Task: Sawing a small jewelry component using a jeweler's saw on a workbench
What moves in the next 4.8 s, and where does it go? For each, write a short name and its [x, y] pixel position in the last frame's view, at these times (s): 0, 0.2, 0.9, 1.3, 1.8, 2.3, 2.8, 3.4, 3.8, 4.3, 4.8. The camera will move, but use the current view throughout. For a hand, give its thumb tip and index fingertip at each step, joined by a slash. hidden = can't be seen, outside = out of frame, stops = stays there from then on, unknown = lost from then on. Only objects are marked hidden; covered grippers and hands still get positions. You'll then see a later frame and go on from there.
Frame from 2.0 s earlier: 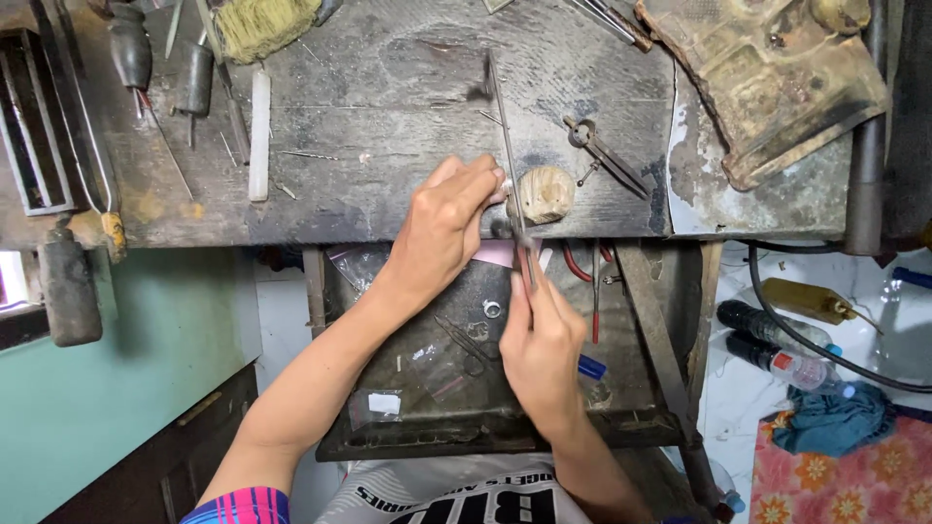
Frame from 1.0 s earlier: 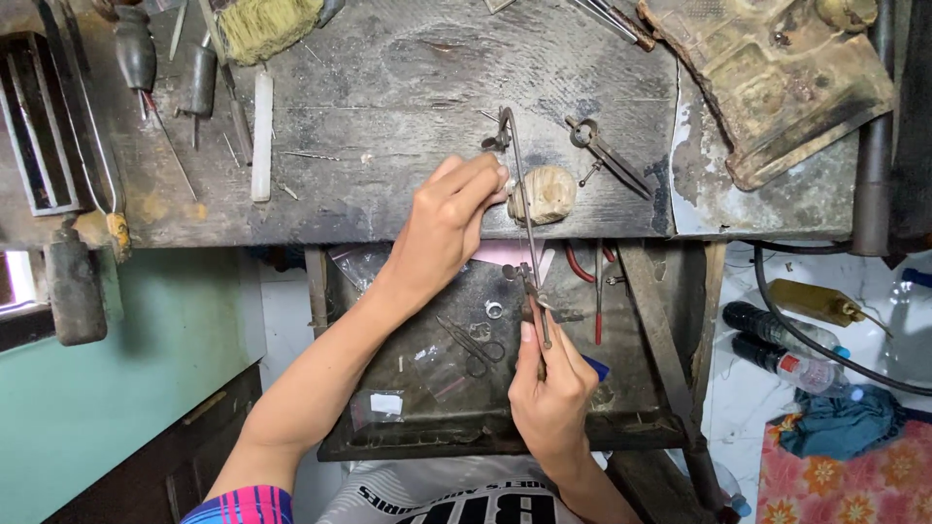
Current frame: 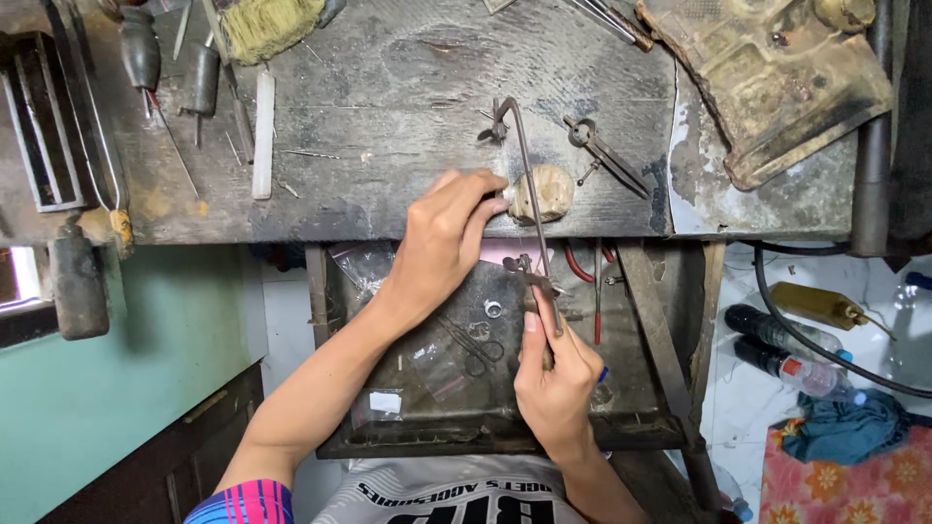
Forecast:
jeweler's saw: [537, 223] [544, 227] [550, 235] [549, 229] [535, 213] [514, 204] [518, 207] [527, 229] [535, 225] [520, 216] [519, 206]
left hand: [502, 202]/[502, 190] [505, 203]/[501, 204] [506, 196]/[491, 213] [503, 198]/[500, 202] [498, 184]/[500, 181] [493, 183]/[495, 181] [491, 182]/[492, 194] [485, 180]/[488, 195] [489, 181]/[486, 194] [493, 183]/[497, 180] [495, 183]/[497, 189]
right hand: [531, 320]/[536, 288] [530, 325]/[535, 293] [519, 333]/[524, 297] [521, 329]/[533, 297] [537, 307]/[548, 280] [523, 293]/[534, 269] [525, 301]/[529, 280] [526, 315]/[531, 292] [534, 325]/[539, 296] [529, 305]/[539, 282] [532, 293]/[532, 267]

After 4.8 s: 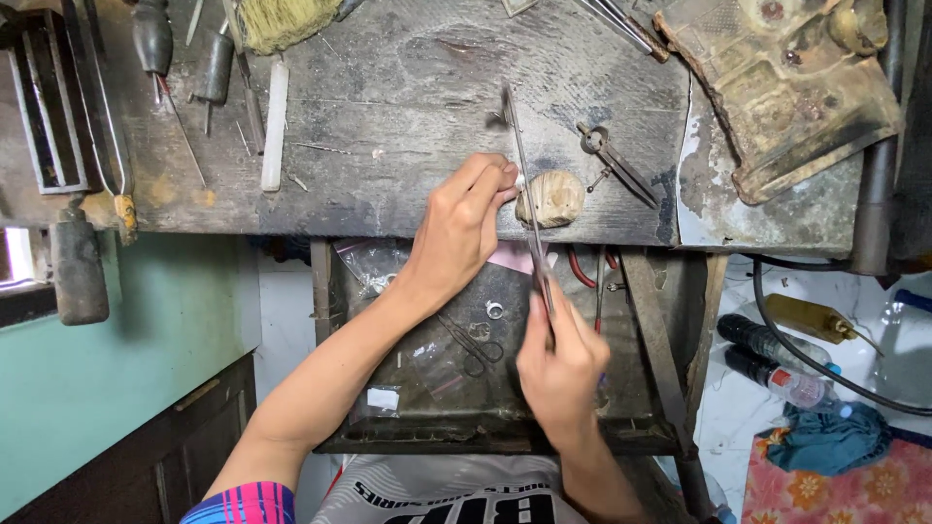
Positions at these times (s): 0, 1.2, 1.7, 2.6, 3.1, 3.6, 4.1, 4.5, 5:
jeweler's saw: [532, 211] [533, 225] [534, 213] [540, 232] [523, 179] [539, 231] [537, 215] stops
right hand: [540, 298]/[541, 273] [541, 316]/[545, 287] [541, 309]/[551, 283] [551, 321]/[551, 293] [540, 283]/[541, 253] [546, 320]/[554, 288] [546, 319]/[555, 297] [540, 304]/[551, 281] [535, 300]/[541, 273]

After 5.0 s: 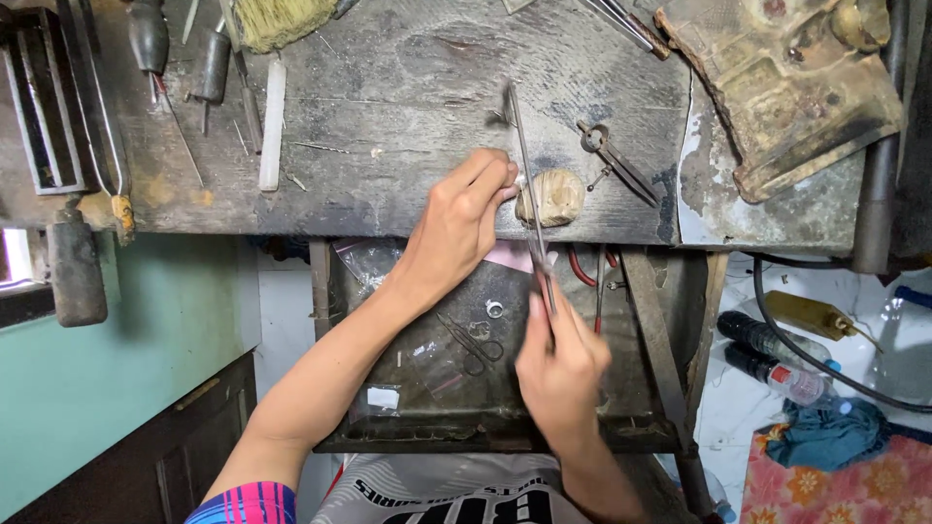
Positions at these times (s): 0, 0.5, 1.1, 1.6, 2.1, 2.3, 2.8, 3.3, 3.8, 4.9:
jeweler's saw: [533, 208] [530, 214] [526, 195] [538, 228] [525, 216] [527, 201] [612, 194] [636, 184] stops
wide silver ring: [520, 180] [518, 179] [519, 179] [519, 179] [517, 181] [519, 177] [520, 182] [545, 243] [552, 271] [549, 275]
left hand: [510, 180]/[508, 194] [499, 180]/[502, 195] [501, 181]/[504, 197] [502, 179]/[505, 196] [497, 180]/[502, 199] [512, 181]/[507, 198] [516, 191]/[513, 186] [537, 259]/[534, 236] [544, 285]/[543, 261] [541, 283]/[542, 258]
right hand: [535, 299]/[541, 271] [534, 311]/[544, 282] [527, 299]/[541, 267] [530, 314]/[537, 291] [528, 311]/[540, 279] [529, 300]/[532, 277] [636, 278]/[653, 249] [646, 262]/[680, 238] [555, 276]/[565, 263] [550, 279]/[559, 265]

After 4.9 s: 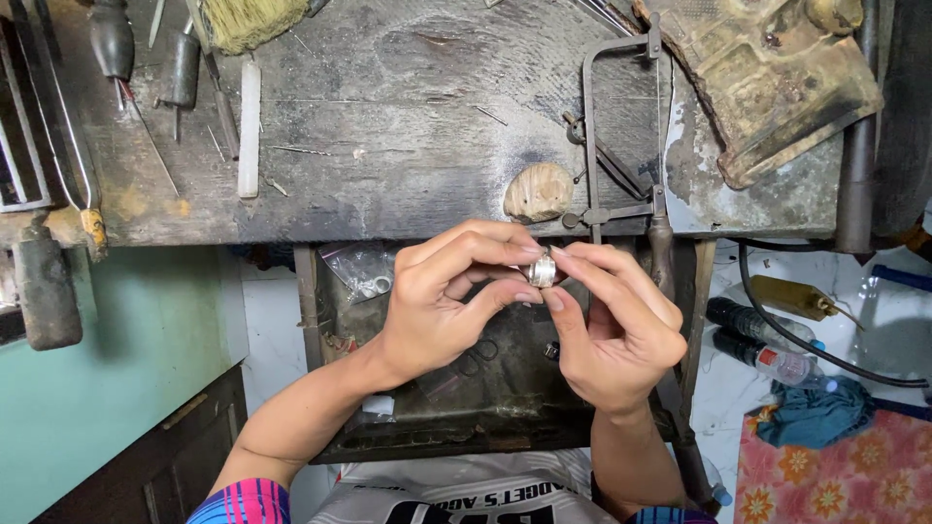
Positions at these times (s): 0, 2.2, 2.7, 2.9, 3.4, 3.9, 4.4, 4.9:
wide silver ring: [542, 272] [476, 198] stops
tiny silver piece: hidden [537, 322] [535, 318] [536, 317] [540, 302] [478, 281] hidden hidden
right hand: [544, 276]/[553, 261] [554, 320]/[560, 334] [549, 320]/[554, 333] [548, 320]/[553, 335] [548, 300]/[554, 298] [482, 283]/[483, 276] [502, 279]/[499, 291] [523, 260]/[526, 265]

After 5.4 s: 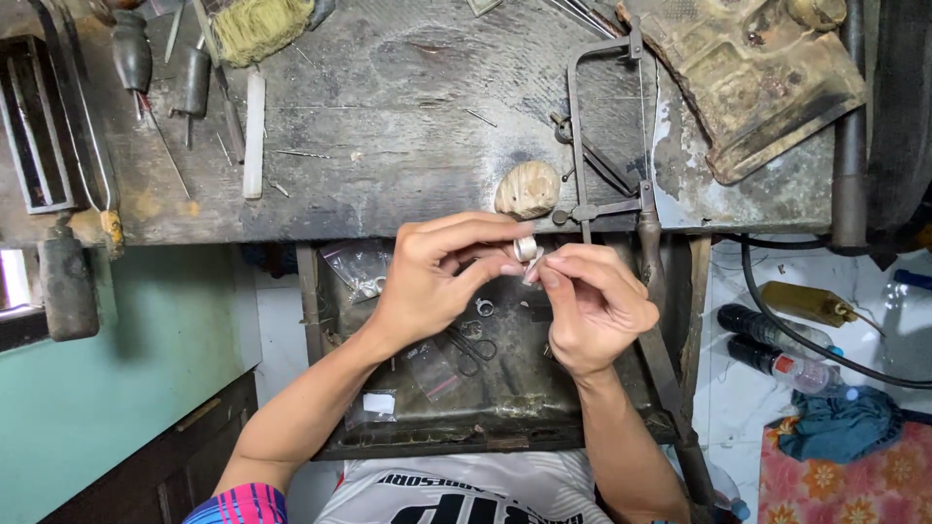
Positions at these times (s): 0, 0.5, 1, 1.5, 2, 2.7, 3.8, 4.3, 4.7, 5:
wide silver ring: [526, 249] [531, 268] [534, 279] [537, 281] [537, 280] [534, 275] [524, 265] [344, 74] [450, 182] [477, 195]
left hand: [520, 263]/[525, 231] [530, 274]/[533, 258] [530, 283]/[534, 270] [533, 282]/[538, 268] [534, 281]/[540, 265] [529, 277]/[535, 264] [516, 267]/[518, 254] [310, 103]/[346, 53] [453, 195]/[454, 169] [478, 209]/[475, 175]
right hand: [539, 260]/[549, 262] [531, 275]/[542, 269] [531, 283]/[546, 277] [541, 291]/[550, 281] [545, 289]/[550, 278] [535, 288]/[547, 272] [538, 499]/outside unknown

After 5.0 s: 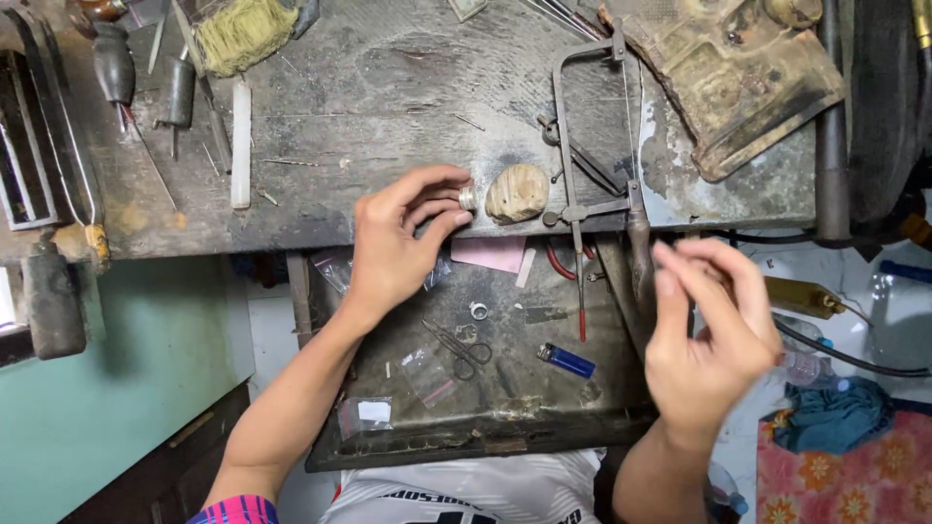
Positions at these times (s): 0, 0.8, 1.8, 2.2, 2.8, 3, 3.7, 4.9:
jeweler's saw: [600, 175] [632, 202] [512, 258] [513, 261] [604, 241] [544, 227] [493, 210] [489, 197]
wide silver ring: [466, 198] [446, 193] [452, 196] [452, 196] [480, 189] stops
white wax stick: [240, 144] [240, 144] [477, 300] [383, 206] [290, 158] stops
left hand: [467, 212]/[463, 178] [468, 219]/[441, 190] [464, 317]/[471, 324] [371, 229]/[380, 227] [480, 197]/[481, 178] [481, 193]/[477, 174] [472, 189]/[471, 188] [465, 184]/[464, 196]
right hand: [665, 272]/[662, 261] [604, 297]/[606, 274] [514, 356]/[526, 323] [522, 362]/[537, 329] [555, 351]/[596, 298] [537, 331]/[534, 325] [507, 292]/[515, 274] [502, 288]/[509, 260]

